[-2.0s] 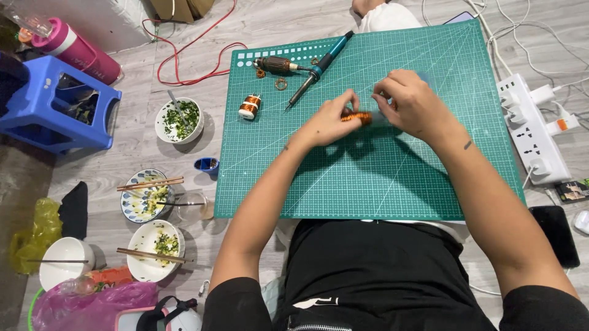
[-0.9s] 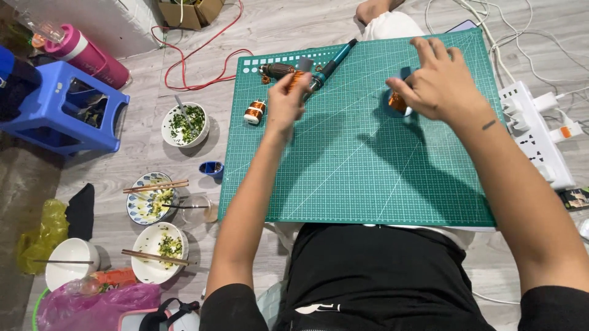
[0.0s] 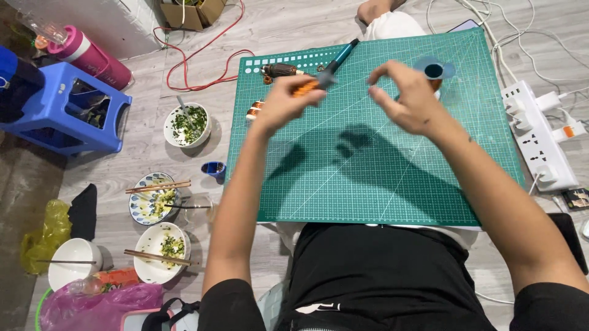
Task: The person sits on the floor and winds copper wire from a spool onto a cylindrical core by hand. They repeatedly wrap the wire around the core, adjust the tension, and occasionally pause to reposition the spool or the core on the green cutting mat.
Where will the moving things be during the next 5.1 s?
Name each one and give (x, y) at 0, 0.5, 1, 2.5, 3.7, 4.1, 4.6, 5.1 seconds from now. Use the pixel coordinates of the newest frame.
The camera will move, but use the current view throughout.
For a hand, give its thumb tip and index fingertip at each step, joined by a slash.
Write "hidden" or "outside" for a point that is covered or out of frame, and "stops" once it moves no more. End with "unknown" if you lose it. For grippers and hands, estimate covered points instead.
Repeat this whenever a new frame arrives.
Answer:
gray tube wound with copper wire: (310, 87) (358, 105) (355, 101) (360, 113) (342, 86) (290, 66) (203, 63) (361, 104)
blue spool of copper wire: (430, 81) (430, 81) (430, 81) (430, 81) (402, 114) (418, 96) (423, 92) (428, 87)
left hand: (322, 92)/(323, 85) (367, 114)/(358, 96) (360, 109)/(349, 96) (366, 119)/(361, 104) (355, 88)/(352, 84) (301, 62)/(301, 62) (210, 59)/(218, 58) (374, 111)/(373, 101)
right hand: (374, 89)/(376, 81) (373, 110)/(372, 108) (372, 119)/(373, 119) (379, 112)/(379, 111) (410, 84)/(417, 106) (424, 72)/(441, 97) (437, 64)/(437, 79) (381, 118)/(373, 95)

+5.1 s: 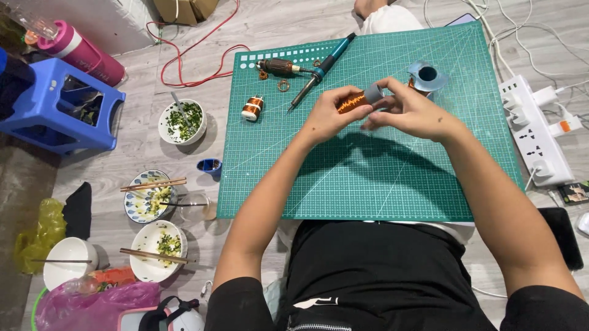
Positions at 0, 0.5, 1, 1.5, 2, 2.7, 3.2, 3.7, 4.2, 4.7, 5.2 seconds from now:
gray tube wound with copper wire: (356, 101) (358, 123) (349, 102) (352, 107) (357, 116) (355, 111) (357, 98) (339, 86) (292, 68) (234, 64) (220, 60)
blue spool of copper wire: (423, 83) (423, 83) (423, 83) (423, 83) (423, 83) (423, 83) (423, 83) (389, 101) (395, 88) (407, 92) (416, 89)
left hand: (369, 109)/(368, 99) (362, 128)/(358, 115) (354, 108)/(350, 95) (358, 112)/(348, 100) (361, 120)/(359, 107) (360, 115)/(358, 103) (359, 101)/(360, 97) (353, 86)/(354, 84) (303, 62)/(307, 68) (240, 54)/(249, 64) (225, 51)/(235, 56)
right hand: (376, 116)/(369, 92) (379, 108)/(377, 107) (371, 119)/(369, 119) (369, 122)/(371, 121) (370, 110)/(369, 108) (377, 112)/(375, 108) (365, 111)/(371, 108) (391, 85)/(398, 86) (404, 77)/(410, 88) (414, 65)/(425, 83) (420, 58)/(434, 72)

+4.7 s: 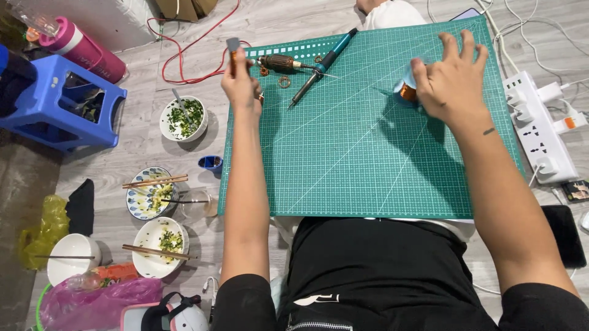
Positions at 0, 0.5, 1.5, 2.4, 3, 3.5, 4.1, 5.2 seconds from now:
gray tube wound with copper wire: (235, 60) (220, 56) (362, 121) (355, 110) (358, 108) (359, 111) (360, 101) (329, 75)
blue spool of copper wire: (410, 88) (419, 85) (428, 83) (428, 83) (428, 83) (428, 83) (428, 83) (389, 103)
left hand: (240, 50)/(249, 60) (225, 47)/(236, 52) (363, 122)/(356, 112) (359, 115)/(349, 106) (363, 113)/(358, 99) (362, 113)/(361, 103) (368, 103)/(365, 96) (342, 74)/(338, 61)
right hand: (417, 60)/(429, 79) (424, 53)/(438, 67) (370, 106)/(370, 104) (375, 110)/(376, 110) (376, 112)/(379, 110) (380, 105)/(376, 107) (374, 104)/(380, 105) (384, 88)/(402, 92)

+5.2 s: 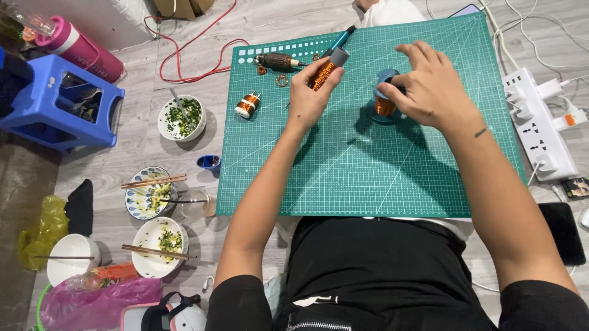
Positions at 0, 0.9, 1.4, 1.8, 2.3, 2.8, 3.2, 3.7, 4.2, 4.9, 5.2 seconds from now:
gray tube wound with copper wire: (326, 72) (199, 54) (345, 87) (358, 114) (343, 88) (350, 102) (355, 117) (352, 90) (354, 94) (356, 123) (356, 95)
blue spool of copper wire: (387, 99) (420, 80) (431, 75) stops
left hand: (339, 70)/(335, 58) (203, 51)/(210, 45) (361, 93)/(360, 74) (361, 124)/(355, 103) (350, 96)/(337, 82) (356, 109)/(345, 96) (356, 119)/(349, 104) (360, 99)/(345, 83) (360, 101)/(349, 86) (358, 126)/(357, 116) (362, 100)/(358, 85)
right hand: (381, 85)/(400, 88) (418, 44)/(435, 58) (359, 104)/(355, 93) (375, 103)/(371, 99) (367, 111)/(368, 113) (372, 108)/(375, 107) (369, 106)/(370, 106) (370, 109)/(369, 108) (371, 107)/(372, 107) (371, 108)/(375, 105) (367, 104)/(377, 107)

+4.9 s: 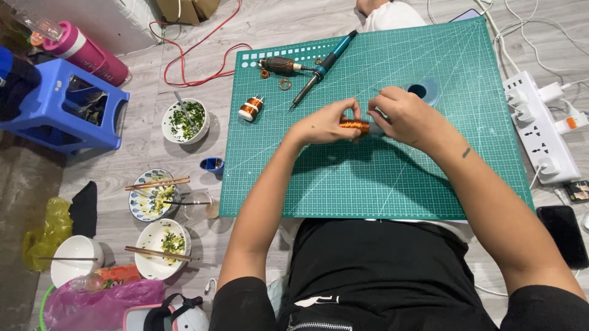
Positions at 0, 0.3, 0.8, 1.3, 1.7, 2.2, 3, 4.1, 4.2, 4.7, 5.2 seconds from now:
gray tube wound with copper wire: (357, 127) (357, 99) (352, 89) (340, 82) (307, 69) (229, 60) (261, 56) (354, 137) (356, 141) (348, 97) (354, 124)
blue spool of copper wire: (418, 96) (418, 96) (403, 101) (389, 106) (405, 98) (406, 93) (404, 94) (416, 88) stops
left hand: (360, 130)/(358, 120) (363, 104)/(359, 89) (368, 92)/(363, 89) (356, 83)/(354, 87) (322, 67)/(322, 70) (239, 54)/(244, 62) (273, 57)/(277, 52) (358, 138)/(357, 129) (360, 139)/(356, 131) (345, 97)/(341, 91) (359, 124)/(352, 115)
right hand: (372, 111)/(376, 109) (368, 108)/(378, 111) (376, 96)/(382, 96) (383, 95)/(397, 104) (399, 76)/(413, 95) (405, 69)/(417, 91) (397, 76)/(416, 84) (370, 116)/(369, 115) (368, 118)/(368, 117) (362, 122)/(367, 125) (367, 118)/(369, 116)

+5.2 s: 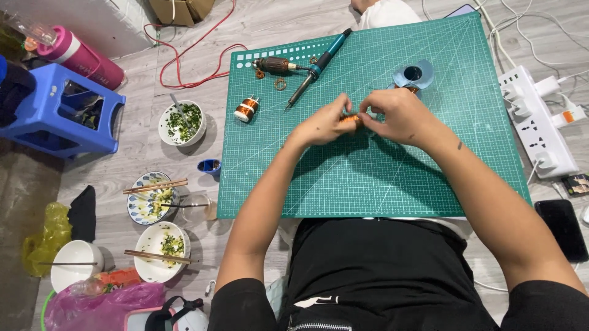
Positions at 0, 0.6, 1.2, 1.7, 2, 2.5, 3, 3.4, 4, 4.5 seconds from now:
gray tube wound with copper wire: (352, 121) (357, 113) (352, 108) (341, 81) (342, 76) (355, 111) (356, 107) (359, 102) (360, 91) (363, 93)
blue spool of copper wire: (410, 84) (410, 84) (410, 84) (410, 84) (410, 84) (410, 84) (410, 84) (410, 84) (395, 101) (398, 98)
left hand: (356, 120)/(350, 112) (354, 107)/(348, 102) (355, 110)/(354, 102) (344, 82)/(345, 76) (343, 78)/(350, 77) (362, 118)/(359, 109) (363, 117)/(359, 108) (361, 89)/(365, 106) (366, 88)/(371, 99) (369, 93)/(371, 101)
right hand: (364, 115)/(366, 113) (367, 112)/(364, 110) (362, 113)/(367, 110) (364, 100)/(360, 96) (368, 89)/(363, 87) (372, 98)/(373, 98) (366, 100)/(373, 100) (373, 102)/(369, 94) (386, 88)/(377, 76) (394, 73)/(392, 72)

